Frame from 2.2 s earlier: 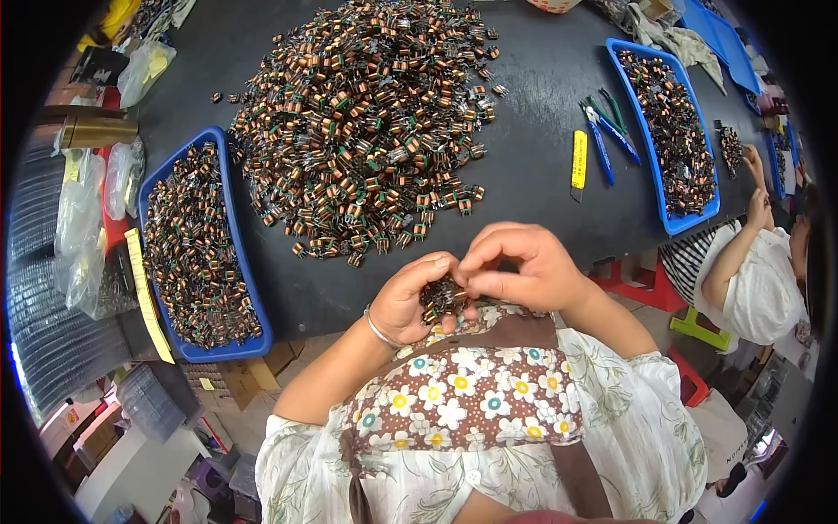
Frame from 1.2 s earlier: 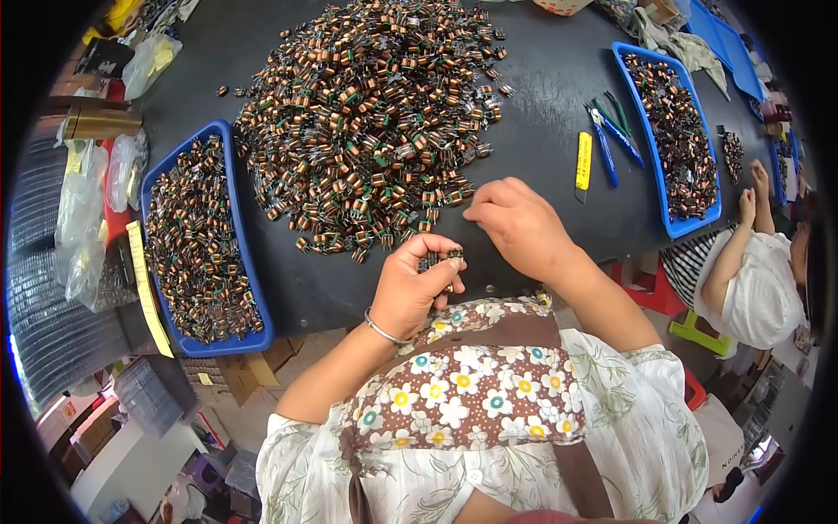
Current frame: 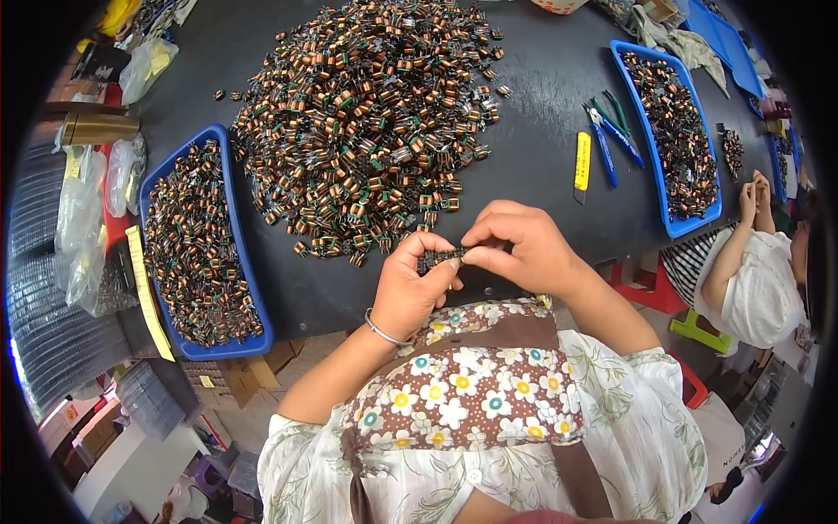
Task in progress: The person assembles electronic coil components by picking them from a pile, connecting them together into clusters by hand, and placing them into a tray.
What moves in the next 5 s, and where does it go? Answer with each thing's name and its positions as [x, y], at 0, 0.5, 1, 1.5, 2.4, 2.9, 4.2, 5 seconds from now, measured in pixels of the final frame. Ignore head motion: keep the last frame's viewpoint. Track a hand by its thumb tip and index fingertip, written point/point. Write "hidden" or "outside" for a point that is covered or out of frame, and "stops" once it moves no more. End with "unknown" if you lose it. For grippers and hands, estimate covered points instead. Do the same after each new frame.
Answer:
bunch of copper coils: [439, 263] [437, 261] [440, 264] [444, 304] [441, 310] [443, 281] [437, 275] [444, 286]
left hand: [457, 261]/[450, 251] [454, 262]/[453, 248] [456, 263]/[453, 255] [454, 294]/[469, 286] [460, 280]/[468, 283] [457, 266]/[456, 255] [448, 260]/[446, 251] [446, 243]/[465, 255]
right hand: [474, 254]/[475, 241] [462, 261]/[463, 245] [469, 211]/[464, 206] [469, 231]/[462, 217] [462, 225]/[458, 209] [488, 170]/[479, 154] [467, 266]/[459, 247] [478, 278]/[473, 265]

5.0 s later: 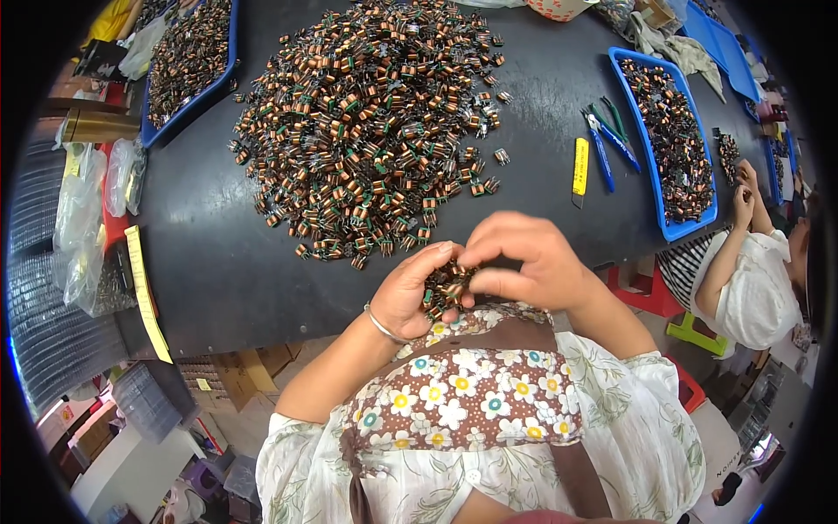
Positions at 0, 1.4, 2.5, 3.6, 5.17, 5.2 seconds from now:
small copper coil: hidden hidden hidden [474, 169] [506, 214] [508, 213]
left hand: [447, 246]/[466, 257] [450, 256]/[451, 247] [448, 255]/[451, 252] [431, 255]/[447, 268] [453, 260]/[454, 253] [452, 260]/[452, 253]
right hand: [479, 280]/[474, 267] [480, 209]/[483, 200] [486, 180]/[481, 166] [475, 246]/[464, 236] [503, 231]/[499, 219] [509, 223]/[506, 212]

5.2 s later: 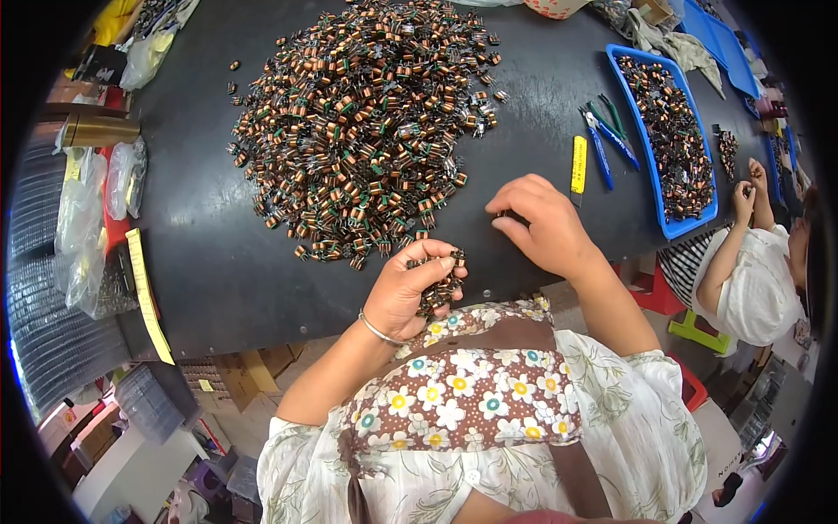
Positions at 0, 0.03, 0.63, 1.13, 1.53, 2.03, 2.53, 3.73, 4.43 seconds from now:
bunch of copper coils: [440, 283] [441, 283] [440, 279] [441, 280] [440, 281] [439, 276] [437, 301] [446, 317] [459, 362]
small copper coil: [503, 214] [505, 212] [469, 253] hidden hidden hidden hidden hidden hidden
left hand: [450, 260]/[451, 253] [449, 260]/[449, 252] [451, 261]/[449, 253] [454, 265]/[455, 253] [451, 267]/[451, 251] [456, 267]/[453, 251] [448, 297]/[462, 279] [459, 301]/[472, 316] [470, 370]/[481, 368]
right hand: [500, 230]/[496, 219] [506, 223]/[503, 211] [480, 256]/[469, 242] [471, 262]/[461, 245] [474, 204]/[468, 194] [479, 206]/[479, 190] [490, 221]/[476, 201] [531, 315]/[522, 306] [499, 291]/[488, 267]

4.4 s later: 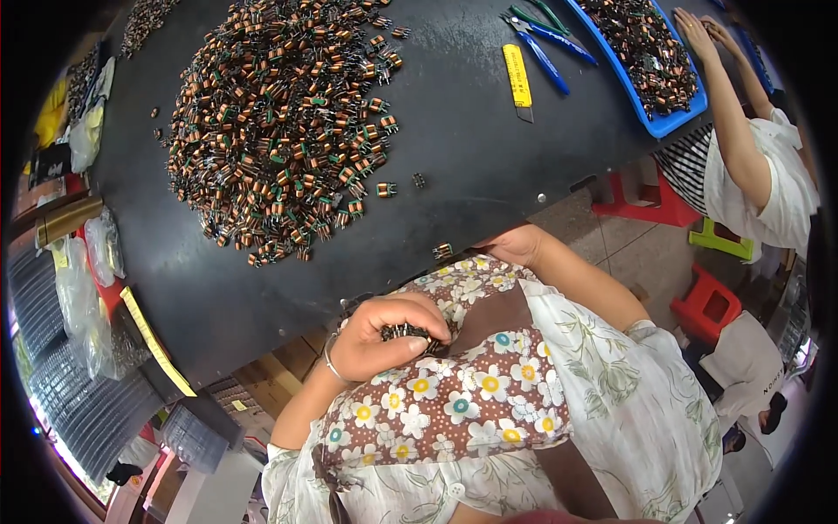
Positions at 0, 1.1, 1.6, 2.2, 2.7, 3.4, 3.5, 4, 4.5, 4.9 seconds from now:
bunch of copper coils: [411, 337] [483, 344] [453, 352] [413, 345] [412, 353] [393, 342] [392, 340] [383, 306] [369, 258] [366, 272]
small copper coil: [443, 250] [443, 250] [443, 250] [443, 250] [443, 250] [443, 250] [443, 250] [435, 244] [431, 195] hidden
left hand: [423, 344]/[442, 337] [479, 340]/[484, 333] [450, 329]/[467, 327] [409, 325]/[434, 325] [415, 334]/[437, 334] [383, 310]/[407, 313] [382, 306]/[406, 308] [370, 269]/[395, 272] [362, 218]/[385, 224] [354, 222]/[390, 248]
right hand: [465, 241]/[446, 218] [416, 271]/[414, 262] [467, 257]/[458, 250] [482, 249]/[467, 233] [452, 254]/[446, 246] [476, 261]/[472, 249] [477, 268]/[478, 254] [445, 255]/[430, 238] [429, 208]/[423, 195] [420, 203]/[429, 185]

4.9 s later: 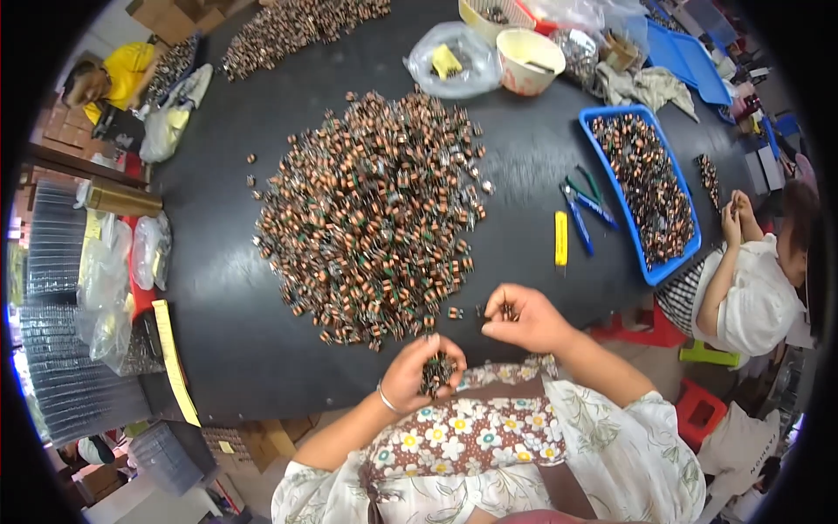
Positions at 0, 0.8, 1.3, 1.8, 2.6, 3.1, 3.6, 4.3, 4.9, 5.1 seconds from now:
bunch of copper coils: [436, 372] [455, 363] [453, 364] [447, 369] [438, 367] [441, 366] stops
left hand: [434, 334]/[457, 358] [453, 349]/[469, 367] [450, 349]/[462, 354] [450, 348]/[467, 343] [435, 345]/[449, 345] [445, 342]/[453, 343] stops
right hand: [485, 329]/[493, 316] [468, 359]/[453, 351] [473, 359]/[465, 347] [462, 362]/[452, 350] [467, 298]/[469, 266] [466, 293]/[468, 272] [474, 300]/[475, 287] [478, 302]/[475, 289] [472, 307]/[480, 291] [473, 307]/[477, 292]

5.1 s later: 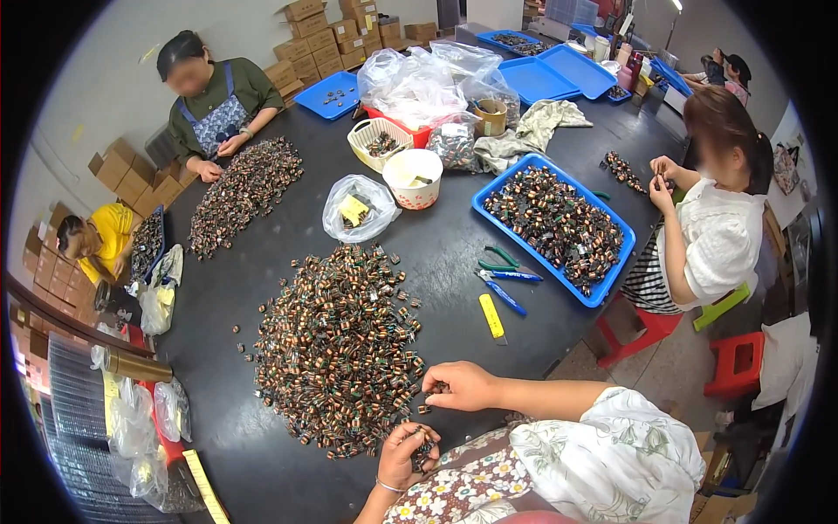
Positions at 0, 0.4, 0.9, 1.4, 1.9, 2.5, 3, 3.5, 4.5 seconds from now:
bunch of copper coils: [422, 449] [422, 450] [422, 451] [423, 449] [422, 448] [376, 447] [374, 460] [418, 453] [415, 453]
left hand: [419, 432]/[422, 431] [420, 433]/[424, 430] [419, 433]/[424, 432] [420, 431]/[423, 429] [424, 431]/[425, 426] [363, 434]/[372, 430] [362, 448]/[374, 444] [412, 439]/[421, 436] [411, 437]/[418, 433]
right hand: [431, 402]/[431, 389] [433, 400]/[430, 390] [432, 401]/[429, 391] [429, 432]/[430, 424] [434, 435]/[438, 423] [433, 472]/[411, 472] [430, 449]/[431, 448] [425, 433]/[419, 428] [428, 365]/[420, 359]

